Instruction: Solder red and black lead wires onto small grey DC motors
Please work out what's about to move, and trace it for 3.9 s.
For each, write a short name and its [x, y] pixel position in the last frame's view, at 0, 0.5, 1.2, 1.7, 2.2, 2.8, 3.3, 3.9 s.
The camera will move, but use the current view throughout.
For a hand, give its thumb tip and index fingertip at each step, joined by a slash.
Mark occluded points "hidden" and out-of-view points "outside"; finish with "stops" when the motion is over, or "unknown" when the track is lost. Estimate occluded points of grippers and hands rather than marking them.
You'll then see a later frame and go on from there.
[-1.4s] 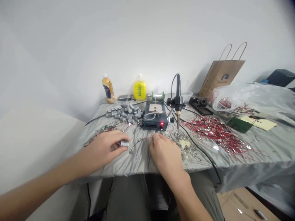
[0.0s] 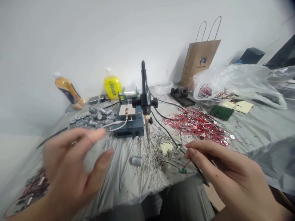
red and black lead wire with small green board: [183, 169] [185, 165] [186, 159] [186, 159] stops
flexible solder feed tube with metal nozzle: [108, 125] [118, 139] [119, 146] stops
left hand: [110, 147]/[108, 129] [113, 139]/[119, 141] [112, 143]/[115, 151] [110, 142]/[116, 151] [109, 143]/[117, 150] [113, 143]/[116, 150] stops

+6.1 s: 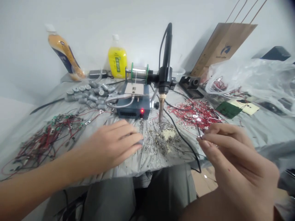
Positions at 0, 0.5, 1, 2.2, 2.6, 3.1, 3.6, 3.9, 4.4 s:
small grey DC motor: hidden [146, 133] [145, 124] [150, 125] stops
red and black lead wire with small green board: [201, 136] [199, 139] [196, 142] [178, 143] [179, 145] [177, 145] stops

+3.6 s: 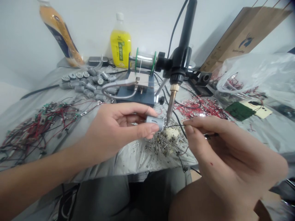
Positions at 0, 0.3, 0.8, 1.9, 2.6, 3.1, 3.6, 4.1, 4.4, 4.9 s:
right hand: [190, 129]/[190, 129] [192, 128]/[189, 130] [191, 126]/[187, 129] [189, 125]/[185, 130] [186, 124]/[184, 129] [190, 123]/[189, 127] [187, 125]/[186, 125] [184, 124]/[184, 128] stops

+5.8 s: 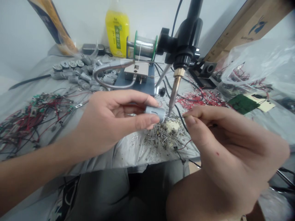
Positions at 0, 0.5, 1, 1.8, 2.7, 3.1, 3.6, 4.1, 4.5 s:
small grey DC motor: [155, 114] [155, 114] [155, 114] [156, 118] [153, 118] stops
left hand: [162, 122]/[159, 108] [161, 122]/[159, 107] [161, 122]/[160, 106] [158, 129]/[160, 110] [156, 123]/[155, 113] [159, 122]/[153, 112] [159, 123]/[155, 114] [155, 120]/[153, 114] [156, 123]/[153, 111]
right hand: [189, 118]/[187, 126] [192, 127]/[189, 129] [193, 128]/[189, 128] [194, 127]/[192, 129] [184, 122]/[184, 128] [183, 122]/[181, 126] [182, 122]/[181, 128] [182, 120]/[181, 128] [187, 121]/[185, 126]

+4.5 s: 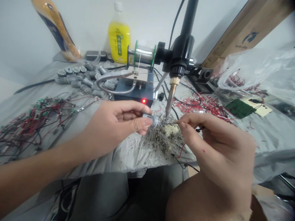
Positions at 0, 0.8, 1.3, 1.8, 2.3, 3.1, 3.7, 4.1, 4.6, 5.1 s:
left hand: [154, 126]/[151, 115] [161, 121]/[158, 112] [159, 121]/[156, 112] [160, 121]/[157, 112] [159, 121]/[157, 111] [160, 124]/[158, 111] [157, 123]/[157, 111] [159, 121]/[158, 110] [159, 120]/[159, 109] [154, 122]/[158, 110]
right hand: [183, 125]/[182, 130] [189, 124]/[189, 126] [191, 124]/[188, 127] [189, 125]/[186, 130] [188, 124]/[185, 127] [187, 125]/[185, 126] [186, 126]/[186, 128] [186, 127]/[186, 126] [187, 125]/[185, 124] [187, 124]/[183, 124]

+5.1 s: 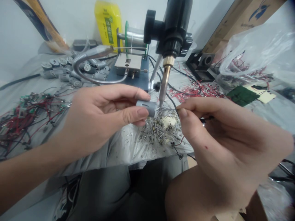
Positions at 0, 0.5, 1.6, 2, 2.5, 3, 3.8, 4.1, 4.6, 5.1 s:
small grey DC motor: [146, 109] [145, 109] [146, 109] [145, 109] [146, 110] [146, 110] [145, 110] [146, 112] [146, 114] [140, 111]
red and black lead wire with small green board: [181, 141] [182, 142] [182, 143] [182, 143] [182, 143] [181, 143] [179, 142] [180, 144] [182, 149] [180, 136]
left hand: [147, 113]/[150, 98] [147, 113]/[150, 97] [148, 114]/[151, 99] [150, 115]/[151, 99] [152, 113]/[150, 99] [153, 116]/[151, 101] [151, 112]/[148, 103] [153, 111]/[148, 105] [151, 114]/[149, 105] [146, 113]/[143, 105]
right hand: [184, 113]/[180, 113] [187, 111]/[182, 115] [185, 116]/[184, 116] [185, 116]/[182, 117] [185, 116]/[183, 117] [185, 116]/[181, 118] [182, 119]/[182, 122] [181, 121]/[180, 125] [179, 127]/[181, 133] [210, 111]/[207, 102]

